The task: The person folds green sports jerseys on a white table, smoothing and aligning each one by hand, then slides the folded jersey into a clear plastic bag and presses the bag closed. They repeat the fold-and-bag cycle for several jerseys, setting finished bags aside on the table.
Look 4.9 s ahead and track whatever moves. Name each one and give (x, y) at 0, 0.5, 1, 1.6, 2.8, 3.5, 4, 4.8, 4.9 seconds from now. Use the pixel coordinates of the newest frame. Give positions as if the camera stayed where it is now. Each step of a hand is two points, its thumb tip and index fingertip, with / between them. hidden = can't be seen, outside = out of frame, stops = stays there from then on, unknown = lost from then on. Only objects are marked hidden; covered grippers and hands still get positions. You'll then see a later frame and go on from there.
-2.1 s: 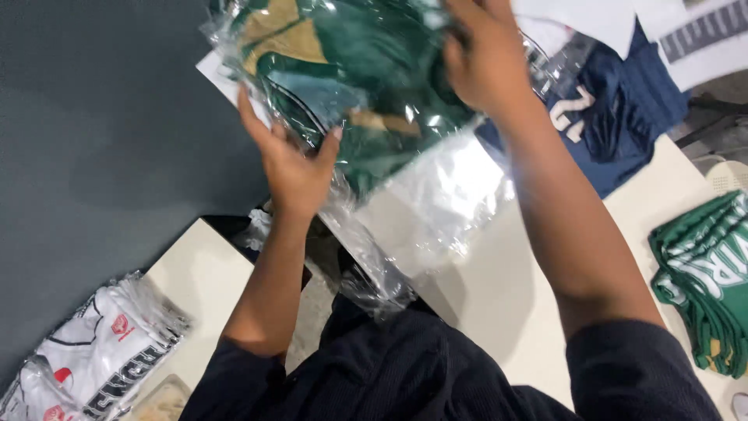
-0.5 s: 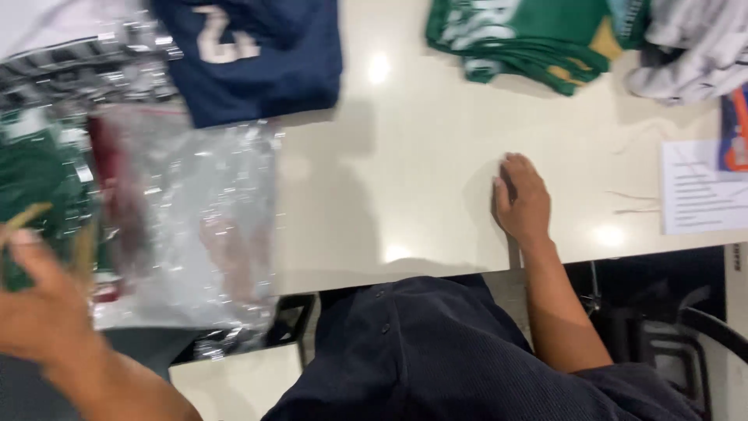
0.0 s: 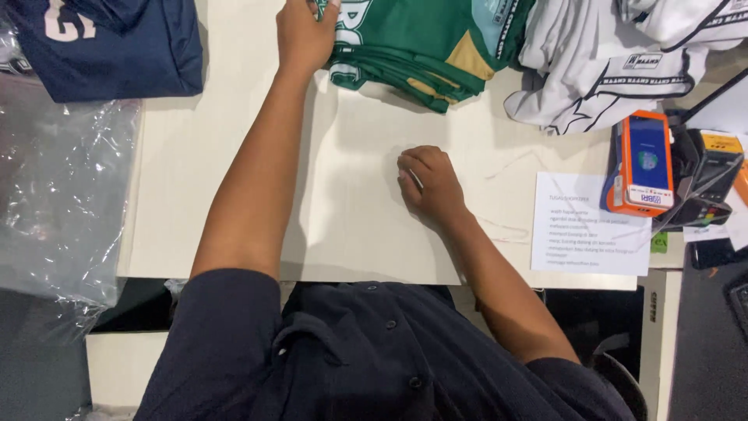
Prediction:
green number 19 jersey: (415, 26) (423, 5) outside (380, 121) (336, 185) (351, 186) (357, 191) (367, 200) (366, 201)
left hand: outside/(316, 0) outside outside (340, 170)/(335, 145) (244, 171)/(293, 161) (192, 155)/(223, 146) (323, 197)/(307, 160) (282, 198)/(267, 162) (282, 198)/(271, 161)
right hand: (403, 177)/(400, 165) (402, 170)/(401, 162) (386, 136)/(386, 124) (457, 141)/(432, 127) (270, 198)/(292, 165) (506, 181)/(501, 164) (441, 182)/(470, 163) (598, 220)/(607, 199) (562, 222)/(567, 204)

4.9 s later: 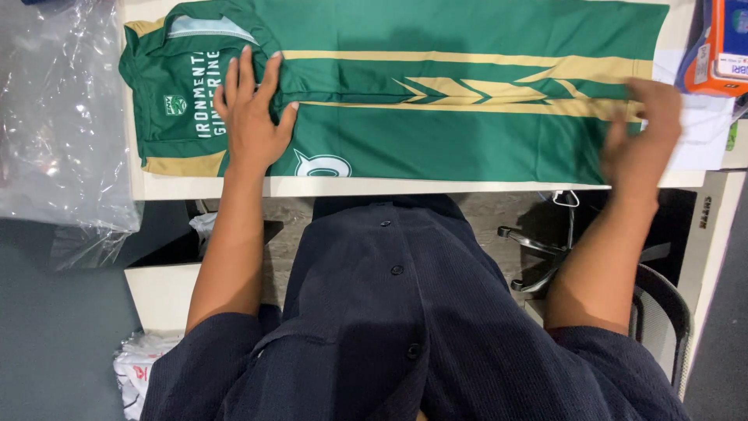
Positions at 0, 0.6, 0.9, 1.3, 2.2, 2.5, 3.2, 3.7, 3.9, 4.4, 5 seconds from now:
green number 19 jersey: (395, 94) (415, 87) (425, 69) (426, 54) (424, 74) (421, 47) (432, 32) (433, 30) (430, 31) (427, 37) (418, 41)
left hand: (295, 107)/(278, 60) (317, 18)/(314, 3) unknown
right hand: (626, 113)/(636, 89) (618, 65)/(618, 55) (599, 56)/(611, 16) (629, 109)/(634, 98) (624, 197)/(616, 179) (645, 64)/(660, 56) (682, 51)/(706, 15) (698, 48)/(727, 9) (677, 42)/(705, 2) outside outside

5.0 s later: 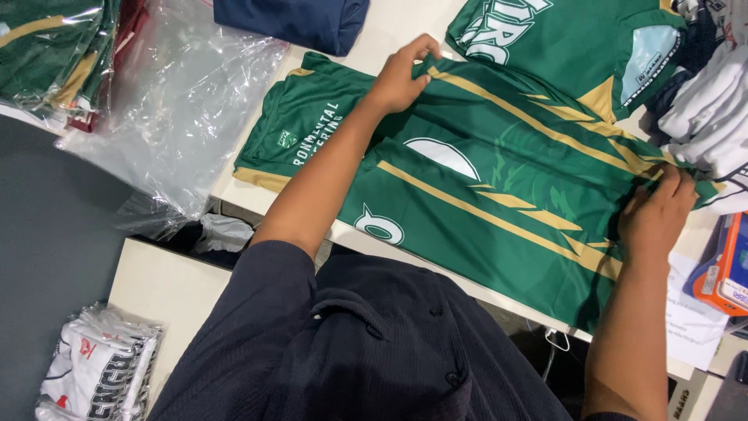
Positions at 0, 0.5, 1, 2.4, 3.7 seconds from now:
green number 19 jersey: (467, 175) (463, 180) (443, 209) (435, 201) (377, 176)
left hand: (432, 76)/(439, 47) (443, 68)/(439, 47) (347, 186)/(359, 177) (282, 94)/(275, 68) (402, 189)/(423, 149)
right hand: (640, 190)/(663, 166) (677, 209)/(691, 199) (630, 334)/(633, 321) (634, 284)/(657, 292) (513, 244)/(546, 225)

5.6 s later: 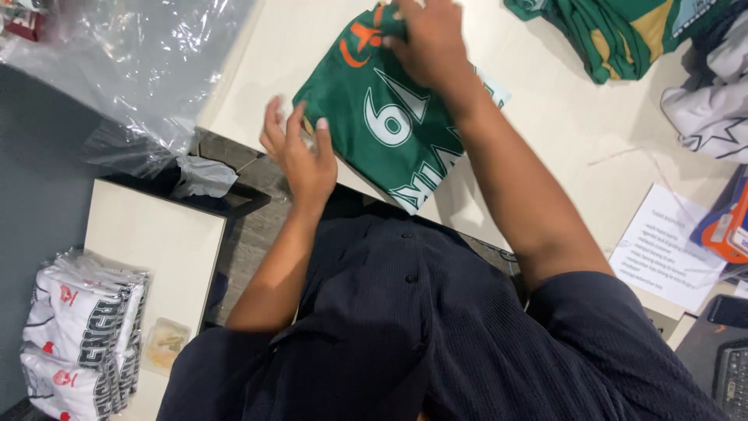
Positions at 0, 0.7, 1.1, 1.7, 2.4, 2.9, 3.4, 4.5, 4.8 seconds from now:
green number 19 jersey: (395, 111) (518, 67) (474, 102) (453, 125) (450, 96) (447, 82) (440, 65) (461, 103) (461, 103)
left hand: (322, 124)/(302, 104) (378, 139)/(395, 133) (410, 165)/(419, 142) (425, 171)/(423, 102) (404, 131)/(386, 92) (408, 146)/(424, 96) (439, 139)/(436, 108) (172, 31)/(181, 2) (212, 30)/(186, 18)
right hand: (386, 36)/(398, 2) (537, 103)/(556, 90) (491, 163)/(502, 132) (477, 149)/(489, 108) (488, 124)/(529, 94) (487, 132)/(515, 98) (400, 180)/(431, 113) (344, 110)/(342, 31) outside

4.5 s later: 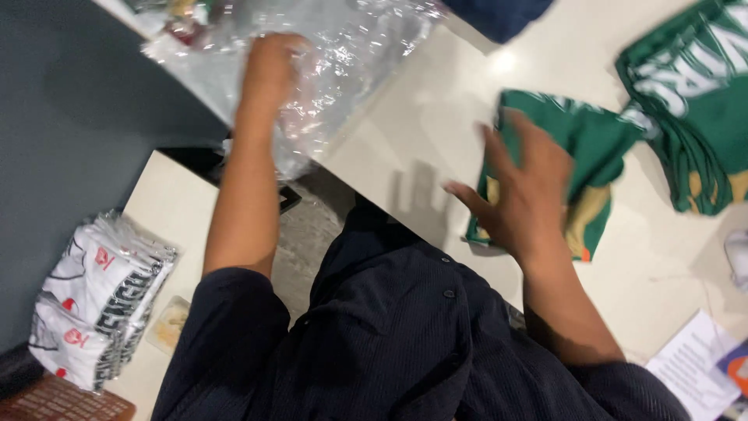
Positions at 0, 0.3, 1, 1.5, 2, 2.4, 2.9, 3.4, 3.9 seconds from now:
clear plastic bag: (327, 64) (322, 64) (326, 69) (517, 140) (558, 213) (559, 227) (559, 239) (669, 332) (634, 285)
left hand: (293, 62)/(311, 40) (332, 72)/(314, 57) (331, 53)/(321, 53) (463, 247)/(468, 232) (483, 211)/(504, 171) (470, 187)/(479, 146) (581, 288)/(580, 265) (610, 323)/(614, 329) (533, 320)/(552, 288)
right hand: (452, 192)/(480, 134) (334, 40)/(321, 14) (359, 104)/(364, 93) (648, 136)/(536, 62) (618, 252)/(615, 259) (614, 298)/(629, 284) (576, 296)/(582, 298) (734, 380)/(744, 377) (676, 403)/outside

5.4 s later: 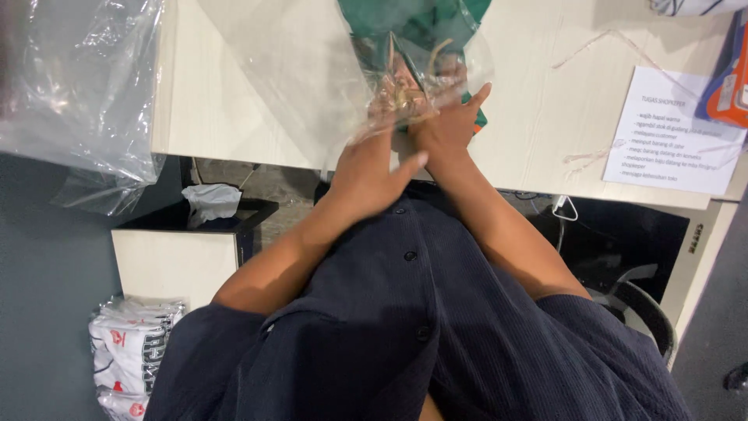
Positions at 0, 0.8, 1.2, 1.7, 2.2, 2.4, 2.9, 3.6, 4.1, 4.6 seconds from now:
green number 19 jersey: (418, 41) (425, 34) (497, 50) (535, 184) (511, 152) (457, 125) (426, 74) (420, 53) (392, 22) (396, 19)
clear plastic bag: (345, 64) (325, 65) (360, 79) (375, 67) (386, 68) (387, 71) (391, 60) (397, 25) (399, 34) (413, 48)
left hand: (424, 158)/(408, 93) (351, 173)/(335, 129) (345, 169)/(356, 155) (357, 104)/(383, 64) (404, 139)/(440, 99) (428, 164)/(475, 132) (431, 136)/(430, 126) (478, 136)/(494, 119) (509, 171)/(522, 151) (470, 185)/(465, 141)
right hand: (407, 91)/(412, 51) (434, 80)/(424, 53) (499, 98)/(500, 70) (615, 242)/(565, 184) (533, 164)/(529, 124) (488, 155)/(485, 125) (459, 138)/(453, 105) (450, 121)/(456, 81) (419, 89)/(426, 37) (428, 82)/(419, 50)

